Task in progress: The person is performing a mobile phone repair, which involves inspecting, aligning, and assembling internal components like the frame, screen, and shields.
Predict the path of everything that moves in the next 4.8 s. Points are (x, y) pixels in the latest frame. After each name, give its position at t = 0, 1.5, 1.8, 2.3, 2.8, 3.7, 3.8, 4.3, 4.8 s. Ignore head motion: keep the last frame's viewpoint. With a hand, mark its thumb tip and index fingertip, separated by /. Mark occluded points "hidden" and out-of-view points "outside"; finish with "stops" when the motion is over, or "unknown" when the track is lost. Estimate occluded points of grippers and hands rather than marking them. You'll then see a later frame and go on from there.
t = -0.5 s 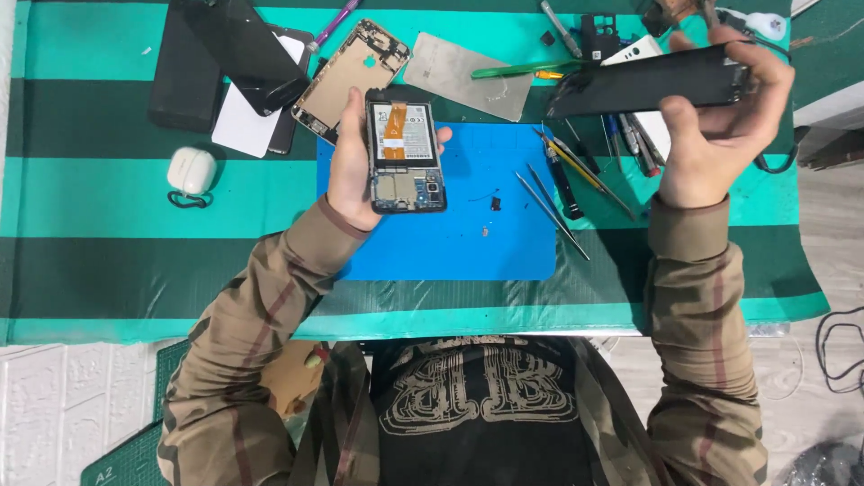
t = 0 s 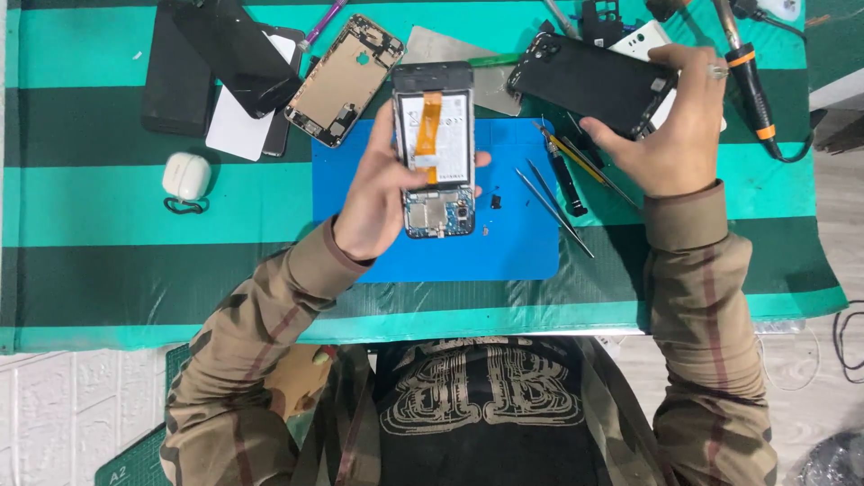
opened phone with exposed battery and circuit board: (436, 151) (501, 164) (489, 210) (389, 142) (408, 160) (434, 179) (435, 180) (445, 182) (462, 191)
black phone back cover: (594, 84) (573, 86) stops
small black phone component: (495, 201) (495, 201) (495, 201) (495, 201) (495, 199) (494, 197) (495, 197) (515, 193) (521, 197)
left hand: (433, 168)/(425, 90) (405, 139)/(471, 139) (475, 204)/(491, 176) (365, 95)/(397, 100) (398, 101)/(401, 160) (387, 141)/(435, 122) (386, 144)/(434, 123) (414, 154)/(423, 122) (461, 204)/(430, 115)
right hand: (585, 113)/(654, 59) (580, 128)/(557, 110) (569, 130)/(532, 119) (552, 140)/(548, 137) (497, 200)/(505, 193) (495, 205)/(507, 205) (493, 203)/(503, 202) (520, 191)/(520, 188) (521, 200)/(532, 187)

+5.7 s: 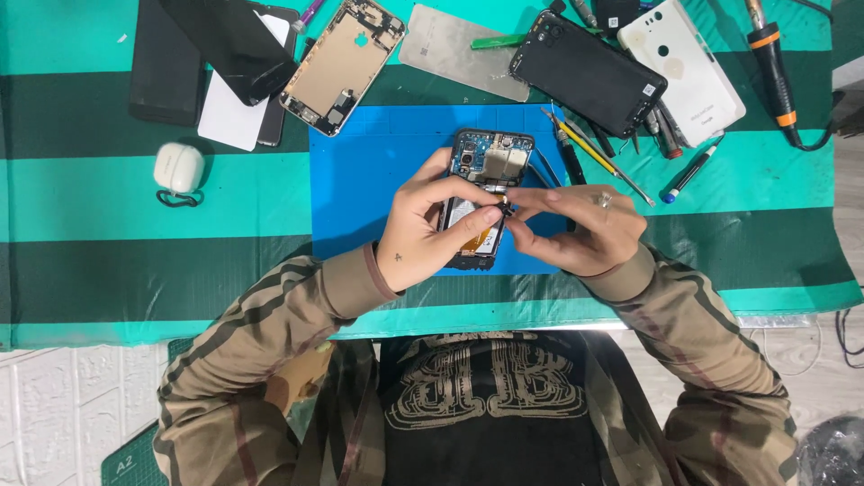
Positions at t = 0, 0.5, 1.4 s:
right hand: (505, 218)/(538, 188) (517, 214)/(523, 212) (507, 209)/(510, 202)

